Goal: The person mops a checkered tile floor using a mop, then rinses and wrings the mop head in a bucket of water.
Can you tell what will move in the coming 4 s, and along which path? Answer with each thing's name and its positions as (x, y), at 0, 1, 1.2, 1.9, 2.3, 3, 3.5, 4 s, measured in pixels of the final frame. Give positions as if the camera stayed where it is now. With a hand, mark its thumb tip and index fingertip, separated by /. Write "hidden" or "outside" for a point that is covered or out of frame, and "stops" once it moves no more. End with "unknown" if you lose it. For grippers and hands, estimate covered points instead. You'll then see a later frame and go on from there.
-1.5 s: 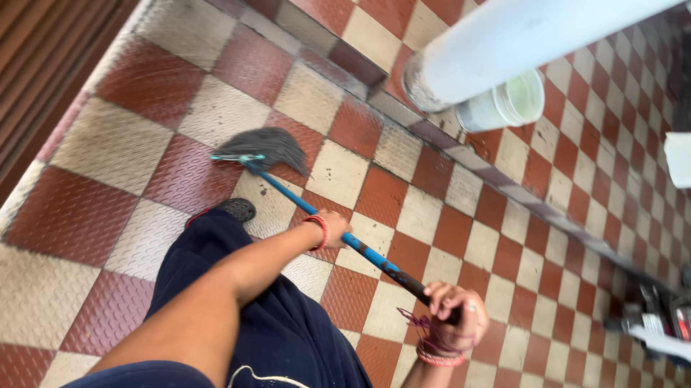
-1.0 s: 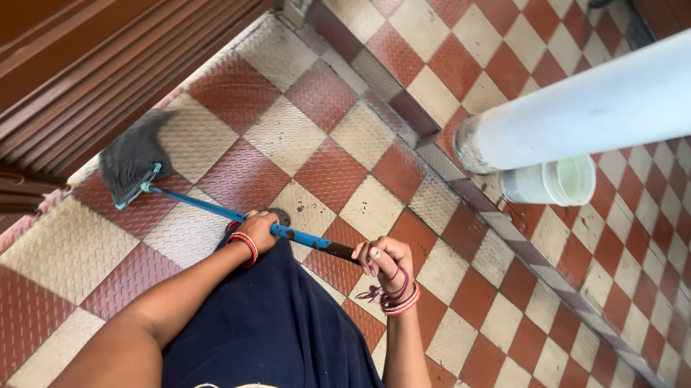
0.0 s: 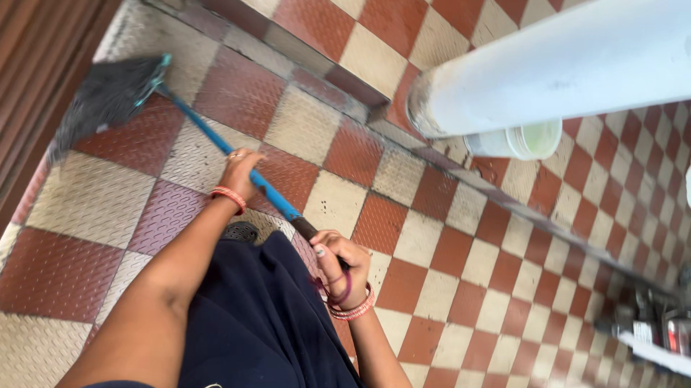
blue-handled mop with grey strings: (221, 144) (363, 249) (329, 211) (223, 161) (340, 186) (378, 317) (264, 314) (141, 365)
left hand: (259, 180)/(265, 160) (375, 296)/(377, 286) (346, 249)/(348, 245) (263, 179)/(261, 172) (339, 221)/(347, 206) (374, 356)/(376, 345) (314, 316)/(308, 308) (216, 311)/(209, 308)
right hand: (321, 246)/(328, 265) outside (440, 359)/(425, 359) (344, 245)/(339, 264) (409, 321)/(395, 337) outside outside (281, 357)/(285, 363)

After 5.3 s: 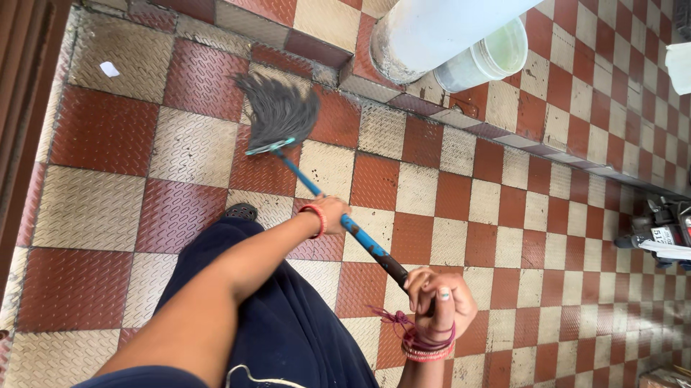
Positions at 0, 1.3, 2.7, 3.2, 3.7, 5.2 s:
blue-handled mop with grey strings: (311, 188) (285, 150) (255, 183) (226, 171) (176, 97) (168, 20)
left hand: (343, 227)/(342, 223) (312, 179)/(315, 162) (304, 204)/(295, 199) (239, 176)/(227, 178) (193, 97)/(183, 98) (130, 47)/(118, 53)
right hand: (448, 286)/(428, 291) (408, 204)/(411, 220) (438, 176)/(422, 188) (330, 116)/(324, 87) (279, 103)/(276, 82) outside

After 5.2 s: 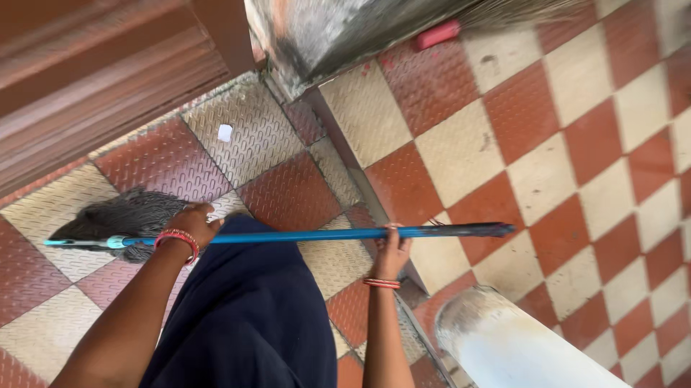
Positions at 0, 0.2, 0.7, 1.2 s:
blue-handled mop with grey strings: (275, 236) (283, 222) (304, 234) (317, 236)
small white paper scrap: (225, 133) (225, 133) (221, 139) (261, 165)
left hand: (222, 221)/(211, 206) (230, 196)/(223, 184) (214, 162)/(213, 147) (262, 195)/(256, 178)
right hand: (395, 228)/(397, 226) (401, 212)/(402, 212) (413, 222)/(409, 223) (404, 241)/(402, 239)

